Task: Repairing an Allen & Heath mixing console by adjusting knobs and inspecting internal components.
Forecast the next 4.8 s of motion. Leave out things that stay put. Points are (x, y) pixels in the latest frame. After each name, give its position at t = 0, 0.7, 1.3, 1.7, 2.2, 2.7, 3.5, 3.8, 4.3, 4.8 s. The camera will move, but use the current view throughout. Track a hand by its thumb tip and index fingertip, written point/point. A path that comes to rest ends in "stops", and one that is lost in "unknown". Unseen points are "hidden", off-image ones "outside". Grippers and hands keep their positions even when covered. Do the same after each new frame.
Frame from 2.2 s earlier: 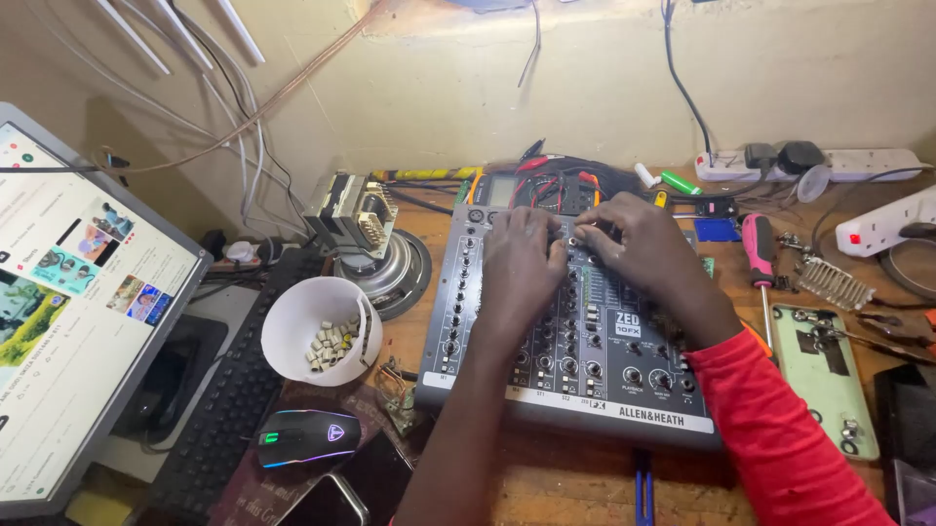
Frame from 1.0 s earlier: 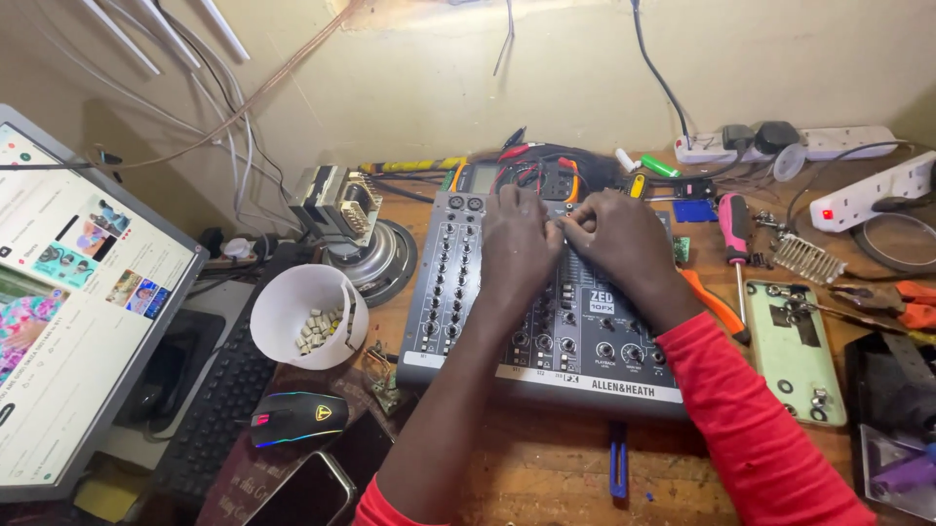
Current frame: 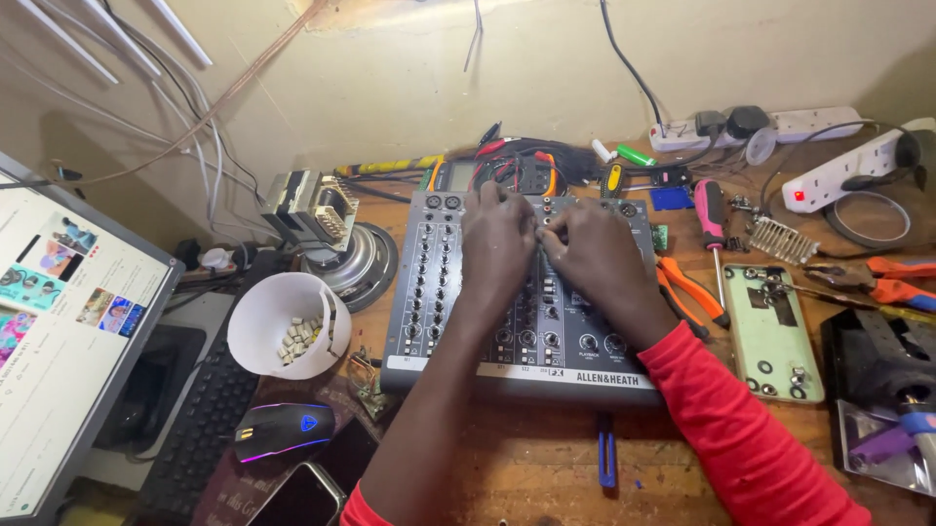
small metal nut: (771, 292) (771, 292) hidden hidden hidden (696, 256) (545, 192) (540, 188) (527, 206) (525, 213)
left hand: (529, 221)/(529, 220) (533, 219)/(531, 219) (535, 222)/(530, 222) (535, 221)/(533, 222) (534, 220)/(530, 221) (532, 223)/(527, 219) (543, 198)/(537, 189) (532, 188)/(532, 179) (518, 208)/(522, 198) (523, 233)/(514, 231)
right hand: (546, 231)/(552, 230) (545, 229)/(561, 236) (794, 289)/(797, 290) (784, 299)/(796, 281) (769, 288)/(769, 289) (700, 270)/(695, 249) (549, 189)/(541, 175) (543, 189)/(537, 174) (530, 204)/(523, 189) (533, 229)/(525, 218)

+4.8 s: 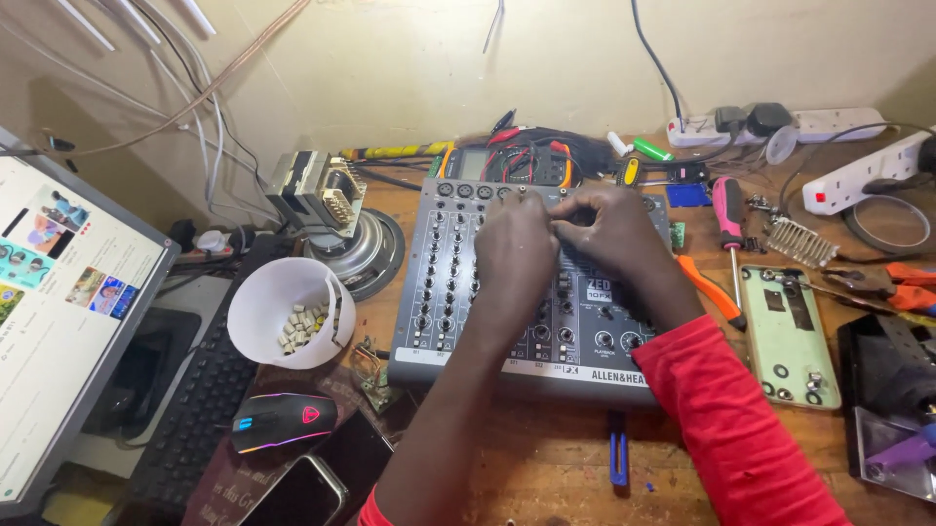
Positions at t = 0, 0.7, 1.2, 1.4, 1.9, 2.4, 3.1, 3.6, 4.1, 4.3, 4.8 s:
small metal nut: (550, 205) (544, 214) (552, 220) (545, 222) (543, 224) (541, 222) (538, 222) (541, 217) (537, 225) (536, 225) (543, 216)
left hand: (545, 227)/(536, 224) (529, 222)/(539, 224) (533, 229)/(541, 226) (531, 223)/(538, 223) (513, 216)/(525, 206) stops

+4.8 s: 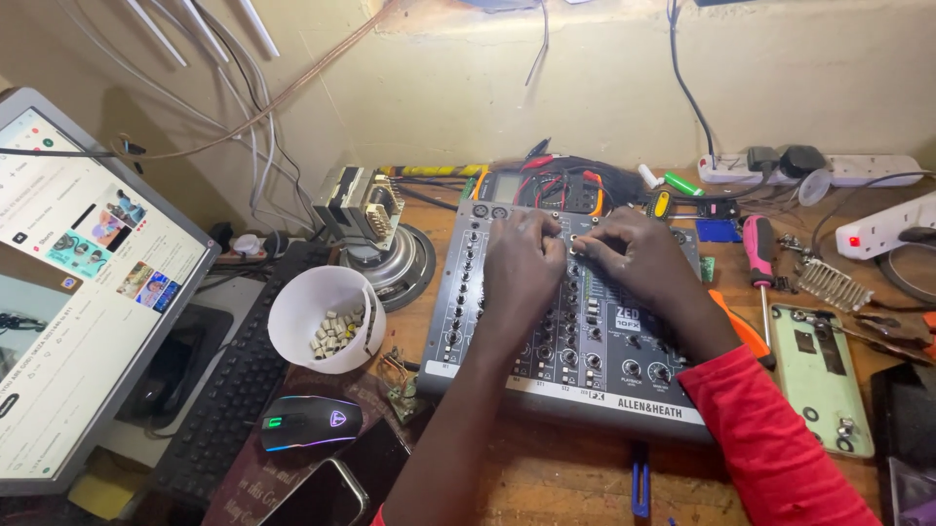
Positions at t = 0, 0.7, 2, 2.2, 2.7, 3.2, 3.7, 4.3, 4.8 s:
left hand: (547, 242)/(556, 236) (551, 243)/(558, 235) (554, 244)/(561, 238) (567, 249)/(563, 248) (586, 256)/(579, 250) (589, 247)/(589, 246) (567, 261)/(597, 250) (571, 258)/(594, 246) (569, 254)/(589, 239)
right hand: (581, 242)/(583, 240) (579, 251)/(582, 244) (578, 248)/(588, 249) (603, 207)/(602, 242) (733, 173)/(716, 198) (890, 377)/(830, 364) (862, 428)/(826, 418) (834, 436)/(857, 443) (829, 420)/(814, 412)

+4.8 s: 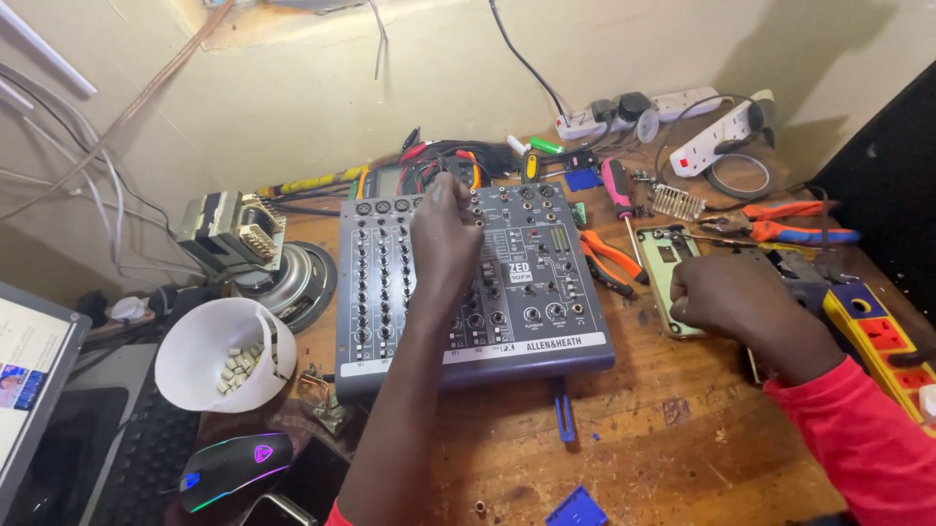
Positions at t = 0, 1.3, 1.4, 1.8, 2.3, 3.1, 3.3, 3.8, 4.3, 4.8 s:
small metal nut: hidden (421, 200) (434, 198) (434, 200) (448, 201) (445, 211) (446, 211) hidden hidden hidden
left hand: (453, 226)/(465, 208) (408, 197)/(408, 194) (425, 196)/(424, 191) (439, 192)/(431, 184) (399, 198)/(396, 177) (401, 212)/(398, 203) (402, 213)/(399, 205) (396, 207)/(396, 200) stops
right hand: (692, 311)/(682, 308) (457, 222)/(463, 223) (457, 222)/(466, 221) (439, 204)/(433, 188) (449, 199)/(437, 186) (438, 207)/(433, 207) (435, 208)/(439, 203) (432, 209)/(446, 202) (431, 208)/(446, 206) (437, 208)/(438, 204)

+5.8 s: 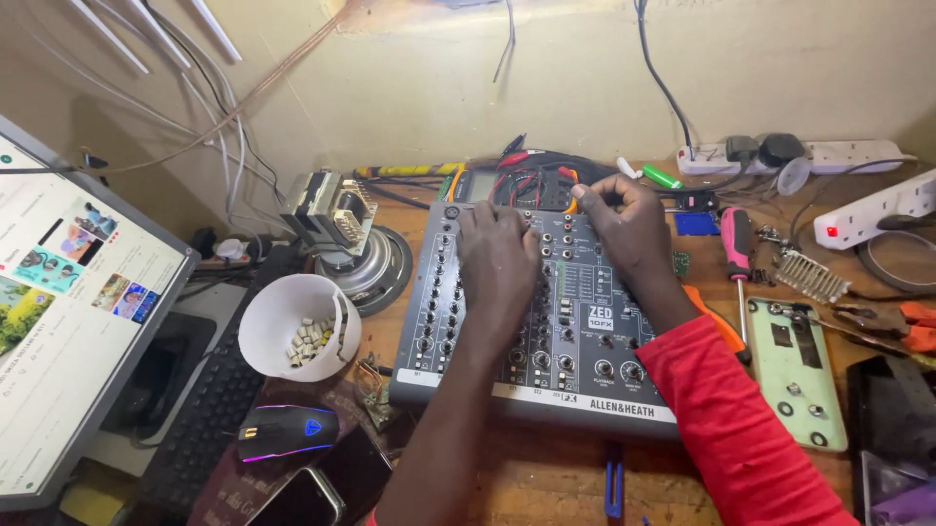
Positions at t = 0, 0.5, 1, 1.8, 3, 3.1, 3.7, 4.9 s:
small metal nut: (794, 389) (794, 389) (794, 389) (794, 389) hidden hidden (626, 246) (524, 204)
left hand: (533, 237)/(520, 236) (528, 240)/(532, 236) (539, 232)/(520, 233) (531, 237)/(529, 240) (525, 242)/(534, 235) (553, 244)/(561, 234) (637, 254)/(636, 250) (518, 205)/(532, 197)
right hand: (577, 190)/(584, 203) (592, 193)/(595, 204) (793, 285)/(774, 276) (832, 363)/(824, 357) (786, 410)/(793, 399) (794, 415)/(795, 406) (635, 260)/(630, 248) (523, 213)/(527, 192)

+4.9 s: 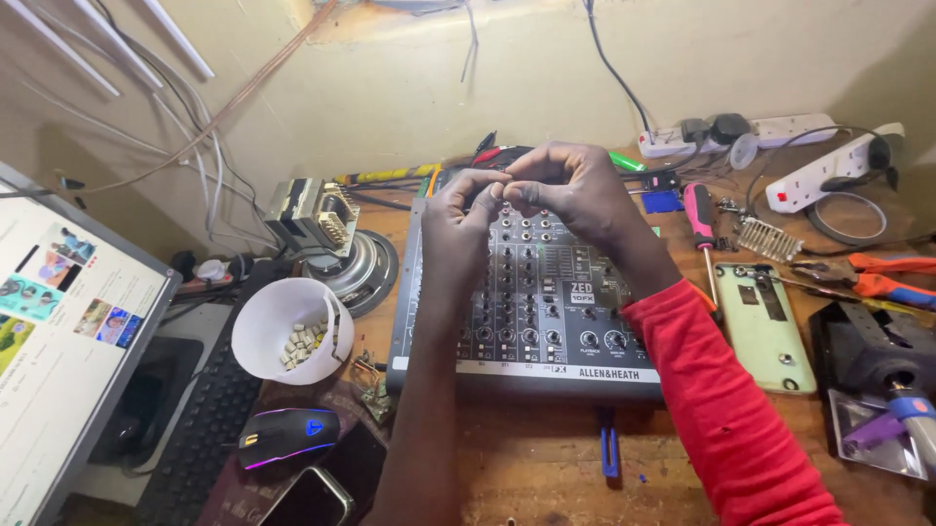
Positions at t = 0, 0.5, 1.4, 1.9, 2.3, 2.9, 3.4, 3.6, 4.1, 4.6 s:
small metal nut: (505, 188) (501, 223) (502, 231) (502, 237) stops
left hand: (500, 184)/(512, 176) (465, 216)/(457, 210) (469, 224)/(460, 219) stops
right hand: (505, 194)/(507, 175) (504, 226)/(496, 218) (501, 229)/(498, 225) (503, 237)/(505, 234) (506, 238)/(501, 234) (503, 235)/(508, 231) (506, 235)/(501, 233) (507, 239)/(508, 233) (507, 237)/(503, 229) (510, 239)/(497, 233)

